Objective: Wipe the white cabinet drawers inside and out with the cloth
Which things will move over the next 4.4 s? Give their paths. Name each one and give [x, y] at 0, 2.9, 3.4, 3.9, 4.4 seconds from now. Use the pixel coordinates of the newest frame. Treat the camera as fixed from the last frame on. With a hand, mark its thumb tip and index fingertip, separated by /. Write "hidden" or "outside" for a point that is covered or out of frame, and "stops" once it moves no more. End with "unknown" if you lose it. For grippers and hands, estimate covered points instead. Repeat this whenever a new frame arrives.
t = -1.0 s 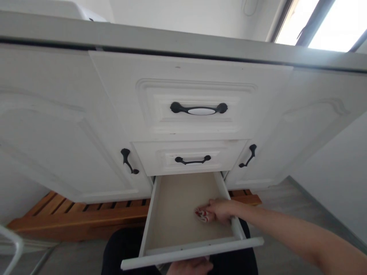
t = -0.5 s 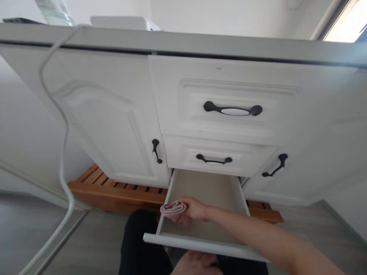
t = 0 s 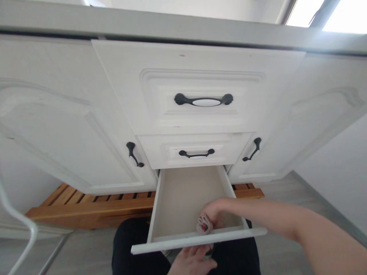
pink patterned cloth: [205, 223] [153, 179] [226, 173] [163, 169] [163, 187]
white drawer with black handle: [198, 232] [193, 177] stops
right hand: [188, 223]/[193, 224] [149, 184]/[140, 177] [230, 177]/[220, 168] [167, 177]/[157, 172] [158, 191]/[155, 188]

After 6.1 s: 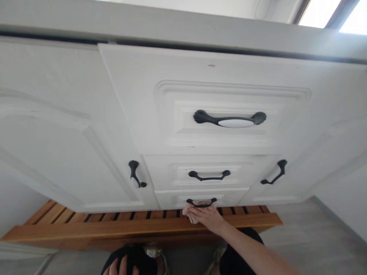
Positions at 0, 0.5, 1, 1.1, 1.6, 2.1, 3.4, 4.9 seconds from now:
pink patterned cloth: [195, 211] [240, 214] [226, 264] [220, 263] outside outside [214, 274] outside
right hand: [198, 214]/[187, 213] [242, 217]/[234, 214] [237, 259]/[224, 248] [232, 261]/[220, 246] outside/[214, 263] outside/[223, 269] [241, 263]/[223, 250] outside

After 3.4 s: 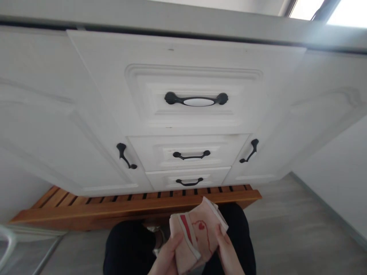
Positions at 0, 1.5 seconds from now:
pink patterned cloth: [197, 233] [190, 244]
left hand: [182, 230]/[192, 227] [188, 242]/[191, 229]
right hand: [218, 223]/[207, 217] [195, 251]/[192, 238]

